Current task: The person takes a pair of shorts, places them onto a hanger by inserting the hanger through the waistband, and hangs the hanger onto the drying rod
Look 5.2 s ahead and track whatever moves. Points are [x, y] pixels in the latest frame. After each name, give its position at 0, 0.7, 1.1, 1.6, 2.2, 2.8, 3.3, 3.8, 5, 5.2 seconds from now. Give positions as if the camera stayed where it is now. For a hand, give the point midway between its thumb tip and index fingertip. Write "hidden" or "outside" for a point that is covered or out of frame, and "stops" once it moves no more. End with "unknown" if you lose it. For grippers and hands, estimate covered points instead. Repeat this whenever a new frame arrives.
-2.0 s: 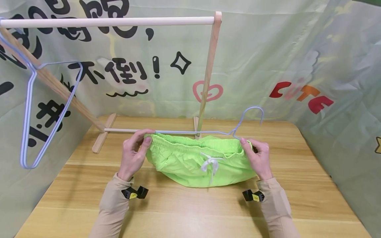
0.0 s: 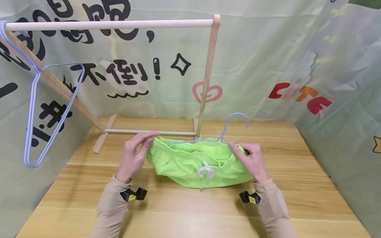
light blue wire hanger: [220, 140] [210, 142] [202, 138] [198, 140] [198, 140] [198, 140] [199, 141] [202, 138] [211, 135] [211, 136]
left hand: [159, 137] [170, 142] [164, 139] [168, 142] [164, 139] [163, 139] [166, 145] [163, 152] [152, 143] [154, 143]
right hand: [234, 149] [230, 149] [234, 148] [231, 149] [233, 149] [235, 148] [237, 148] [240, 146] [246, 142] [247, 142]

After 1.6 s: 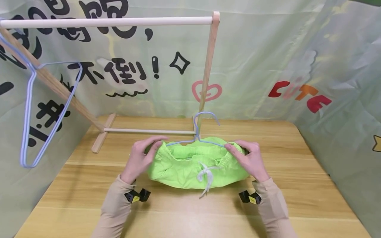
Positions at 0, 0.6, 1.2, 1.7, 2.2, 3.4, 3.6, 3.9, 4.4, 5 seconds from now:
light blue wire hanger: [197, 139] [197, 140] [197, 140] [199, 140] [201, 137] [210, 135] stops
left hand: [167, 141] [163, 139] [162, 139] [165, 145] [162, 151] [151, 142] [153, 143] [153, 150] stops
right hand: [230, 149] [233, 149] [234, 148] [236, 147] [239, 146] [246, 141] stops

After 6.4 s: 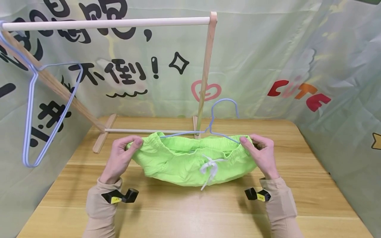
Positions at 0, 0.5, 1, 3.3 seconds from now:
light blue wire hanger: [208, 132] [204, 128] [202, 126] hidden
left hand: [145, 143] [142, 141] [137, 139] unknown
right hand: [245, 141] [244, 142] [247, 138] [250, 133]

